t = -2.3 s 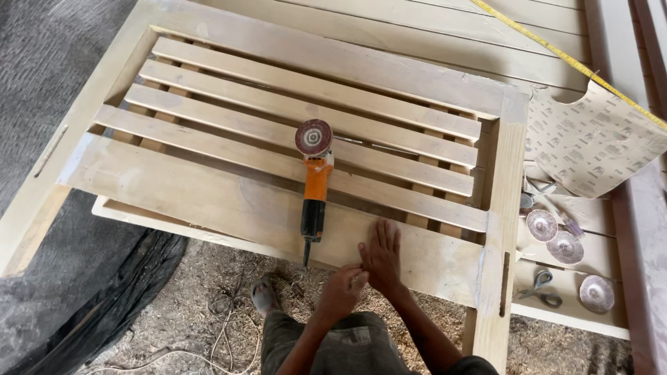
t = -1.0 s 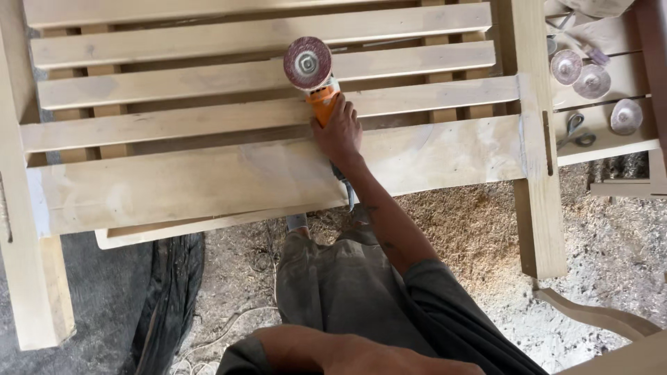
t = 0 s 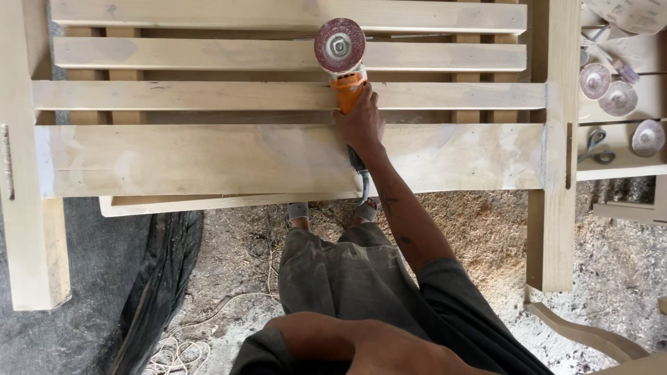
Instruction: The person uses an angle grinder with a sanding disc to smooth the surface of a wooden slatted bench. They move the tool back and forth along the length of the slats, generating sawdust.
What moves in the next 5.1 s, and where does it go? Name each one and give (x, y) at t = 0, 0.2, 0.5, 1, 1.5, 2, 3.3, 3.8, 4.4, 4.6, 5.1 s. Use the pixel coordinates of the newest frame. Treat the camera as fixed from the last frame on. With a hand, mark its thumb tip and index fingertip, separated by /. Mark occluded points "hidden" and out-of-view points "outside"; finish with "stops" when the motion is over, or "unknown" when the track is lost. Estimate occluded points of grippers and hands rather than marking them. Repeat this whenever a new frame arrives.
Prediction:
orange angle grinder with sanding disc: (351, 98) (354, 96) (346, 94) (404, 164) (439, 134) (444, 152) (437, 160) (292, 162) (350, 166) (321, 158) (328, 155)
left hand: outside/(518, 357) outside/(518, 362) outside (390, 212)/(362, 177) (417, 188)/(397, 169) (421, 208)/(399, 181) (439, 212)/(416, 187) (330, 201)/(327, 192) (381, 208)/(377, 198) (355, 200)/(354, 189) (367, 197)/(366, 188)
right hand: (335, 114)/(368, 80) (338, 113)/(372, 79) (334, 109)/(363, 76) (396, 175)/(380, 152) (443, 135)/(430, 119) (445, 152)/(432, 134) (422, 157)/(421, 148) (274, 172)/(292, 162) (333, 168)/(350, 163) (305, 163)/(320, 160) (312, 160)/(329, 156)

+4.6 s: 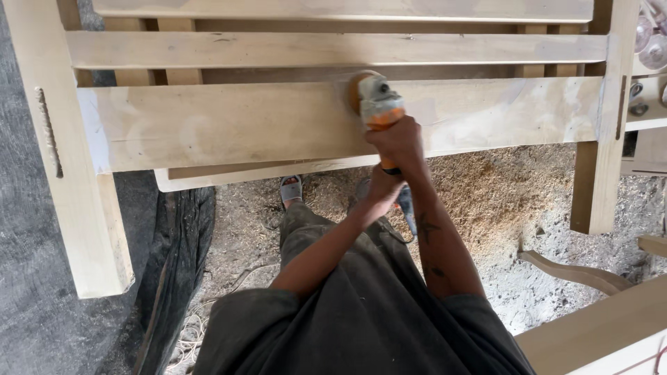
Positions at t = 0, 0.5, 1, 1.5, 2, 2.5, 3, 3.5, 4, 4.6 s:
orange angle grinder with sanding disc: (388, 130) (394, 127) (366, 125) (361, 119) (364, 120) (378, 120) (374, 125) (374, 117) (392, 122) (485, 125)
left hand: (417, 172)/(410, 162) (428, 169)/(420, 160) (398, 170)/(394, 160) (396, 164)/(392, 160) (399, 163)/(396, 159) (409, 164)/(405, 159) (403, 164)/(400, 156) (406, 160)/(401, 154) (424, 163)/(419, 154) (504, 173)/(497, 166)
right hand: (370, 136)/(380, 132) (376, 133)/(389, 129) (350, 133)/(367, 128) (346, 132)/(360, 124) (347, 131)/(361, 123) (358, 131)/(373, 122) (353, 130)/(368, 122) (353, 123)/(367, 117) (376, 133)/(389, 126) (475, 133)/(484, 129)

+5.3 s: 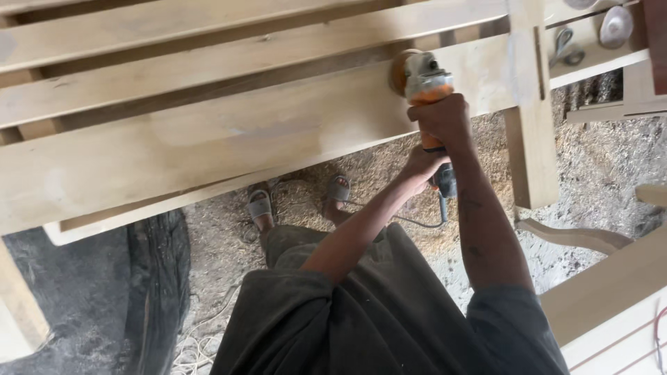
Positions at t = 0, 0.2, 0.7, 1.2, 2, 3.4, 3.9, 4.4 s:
orange angle grinder with sanding disc: (432, 109) (382, 120) (277, 141) (290, 152) (388, 140) (369, 171) (260, 173) (205, 204)
left hand: (454, 159)/(449, 159) (413, 165)/(408, 158) (320, 180)/(319, 170) (335, 185)/(334, 177) (415, 183)/(412, 182) (402, 207)/(398, 204) (304, 195)/(304, 185) (249, 227)/(250, 213)
right hand: (414, 115)/(431, 111) (361, 131)/(380, 125) (254, 157)/(273, 146) (267, 170)/(286, 160) (367, 149)/(379, 139) (348, 179)/(366, 168) (239, 194)/(260, 175) (200, 221)/(217, 196)

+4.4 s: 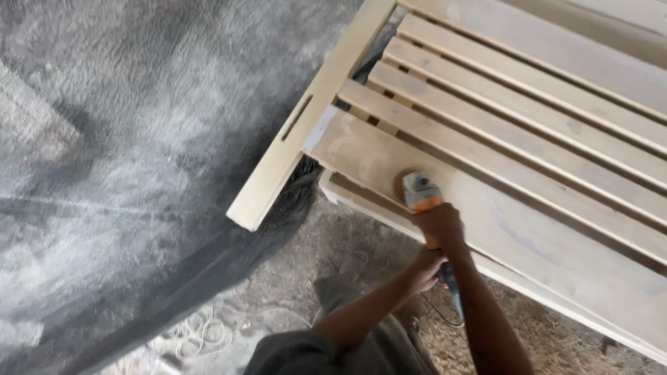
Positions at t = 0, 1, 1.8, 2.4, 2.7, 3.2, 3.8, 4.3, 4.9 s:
orange angle grinder with sanding disc: (430, 215) (510, 246) (526, 255) (537, 270) (460, 215) (456, 212) (604, 336) (542, 270) (452, 191)
left hand: (458, 252)/(457, 246) (533, 297)/(530, 290) (568, 309)/(555, 304) (565, 325)/(553, 320) (492, 255)/(486, 253) (487, 250)/(481, 245) outside (561, 323)/(552, 324) (465, 229)/(462, 229)
right hand: (412, 220)/(430, 218) (485, 261)/(511, 263) (500, 252)/(522, 254) (517, 269)/(537, 273) (439, 217)/(463, 216) (438, 215)/(461, 212) (582, 323)/(594, 333) (522, 260)/(534, 266) (445, 192)/(459, 196)

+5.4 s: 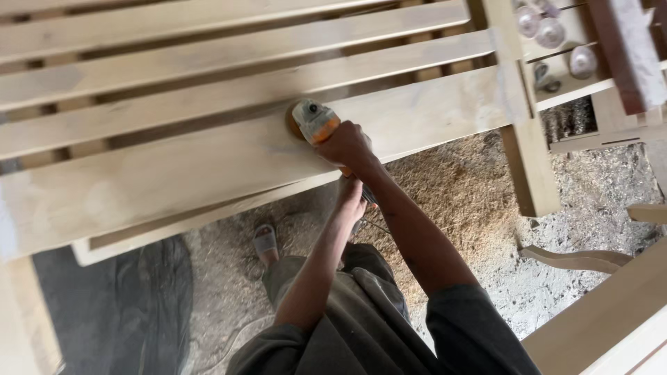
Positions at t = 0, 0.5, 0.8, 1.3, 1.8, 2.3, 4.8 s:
orange angle grinder with sanding disc: (330, 136) (435, 112) (437, 112) (439, 116) (449, 116) (406, 138) (386, 133)
left hand: (367, 161)/(368, 162) (465, 145)/(459, 148) (462, 151)/(458, 152) (468, 153)/(464, 156) (478, 150)/(471, 151) (444, 168)/(439, 166) (435, 156)/(428, 153)
right hand: (314, 147)/(331, 140) (416, 117)/(429, 115) (419, 119)/(432, 116) (423, 124)/(436, 121) (433, 122)/(448, 118) (396, 145)/(406, 140) unknown

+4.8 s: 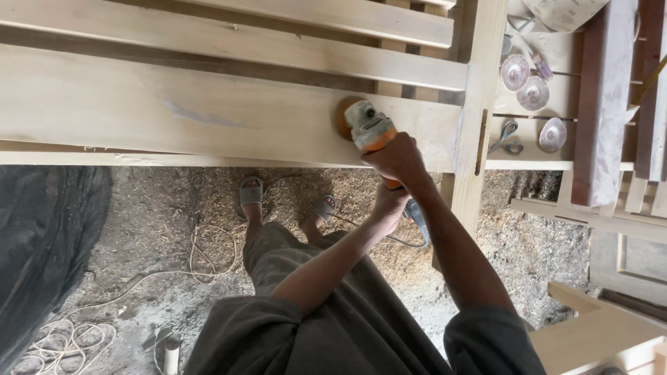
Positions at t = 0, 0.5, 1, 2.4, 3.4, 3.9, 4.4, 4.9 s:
orange angle grinder with sanding disc: (384, 148) (397, 148) (400, 145) (372, 148) (426, 150) (398, 165) (443, 169) (390, 176)
left hand: (425, 187)/(420, 180) (436, 189)/(427, 184) (437, 184)/(431, 179) (412, 185)/(406, 179) (452, 195)/(446, 190) (430, 203)/(425, 202) (457, 217)/(453, 214) (428, 217)/(425, 211)

